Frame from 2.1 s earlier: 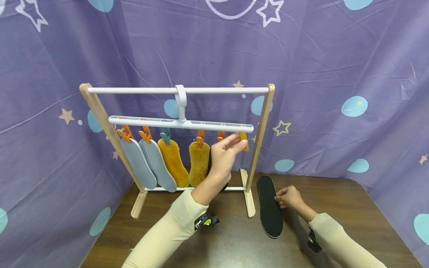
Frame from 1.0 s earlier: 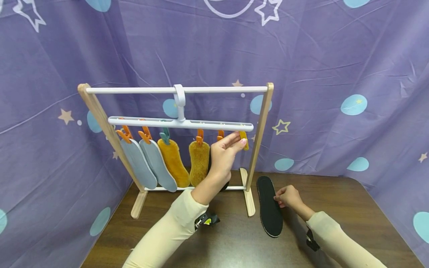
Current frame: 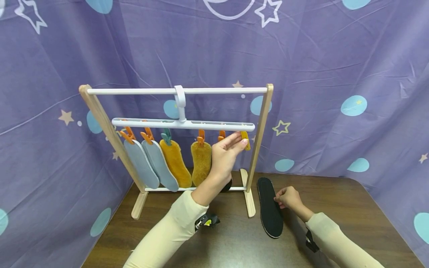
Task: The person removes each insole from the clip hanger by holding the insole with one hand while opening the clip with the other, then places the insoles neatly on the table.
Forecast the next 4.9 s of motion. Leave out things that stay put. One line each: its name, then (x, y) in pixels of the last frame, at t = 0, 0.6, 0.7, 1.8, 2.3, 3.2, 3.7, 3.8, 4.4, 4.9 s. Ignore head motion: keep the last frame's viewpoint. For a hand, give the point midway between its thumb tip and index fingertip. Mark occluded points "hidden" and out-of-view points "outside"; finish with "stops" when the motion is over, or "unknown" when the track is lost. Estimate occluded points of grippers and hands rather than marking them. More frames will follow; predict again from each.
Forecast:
black insole: (227, 184) (227, 184) (227, 184) (227, 184) (227, 184) (227, 184) (227, 184) (227, 184) (227, 184) (226, 158)
left hand: (239, 137) (239, 137) (239, 137) (239, 138) (232, 139) (215, 135) (216, 132) (217, 132) (217, 125) (217, 122)
right hand: (271, 200) (271, 200) (271, 200) (271, 200) (271, 200) (266, 186) (248, 172) (245, 169) (231, 152) (227, 148)

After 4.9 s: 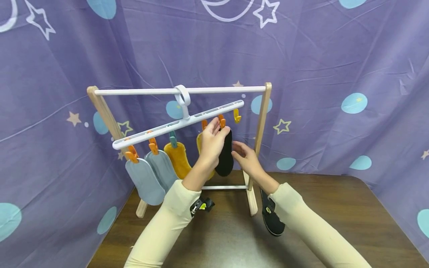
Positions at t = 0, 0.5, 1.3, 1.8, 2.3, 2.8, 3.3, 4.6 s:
black insole: (225, 153) (225, 159) (228, 166) (230, 169) (228, 167) (226, 170) (230, 172) (232, 174)
left hand: (218, 121) (217, 123) (218, 125) (221, 125) (221, 126) (220, 128) stops
right hand: (228, 147) (226, 152) (230, 160) (233, 162) (234, 163) (231, 167) (233, 168) (234, 169)

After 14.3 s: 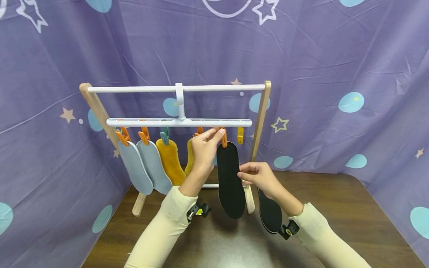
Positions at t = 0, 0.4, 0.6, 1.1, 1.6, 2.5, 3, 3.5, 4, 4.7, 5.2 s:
black insole: (230, 179) (230, 180) (231, 181) (233, 182) (234, 183) (236, 183) (239, 186) (245, 189) (250, 192) (255, 192) (259, 191)
right hand: (232, 173) (233, 174) (233, 174) (235, 176) (236, 177) (239, 178) (241, 180) (246, 183) (251, 185) (258, 186) (263, 184)

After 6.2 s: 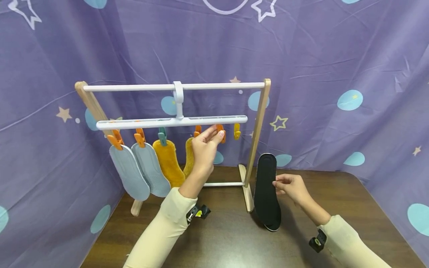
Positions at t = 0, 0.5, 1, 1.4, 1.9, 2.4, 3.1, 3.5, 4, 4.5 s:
right hand: (268, 182) (270, 183) (271, 186) (271, 187) (270, 187) (270, 188) stops

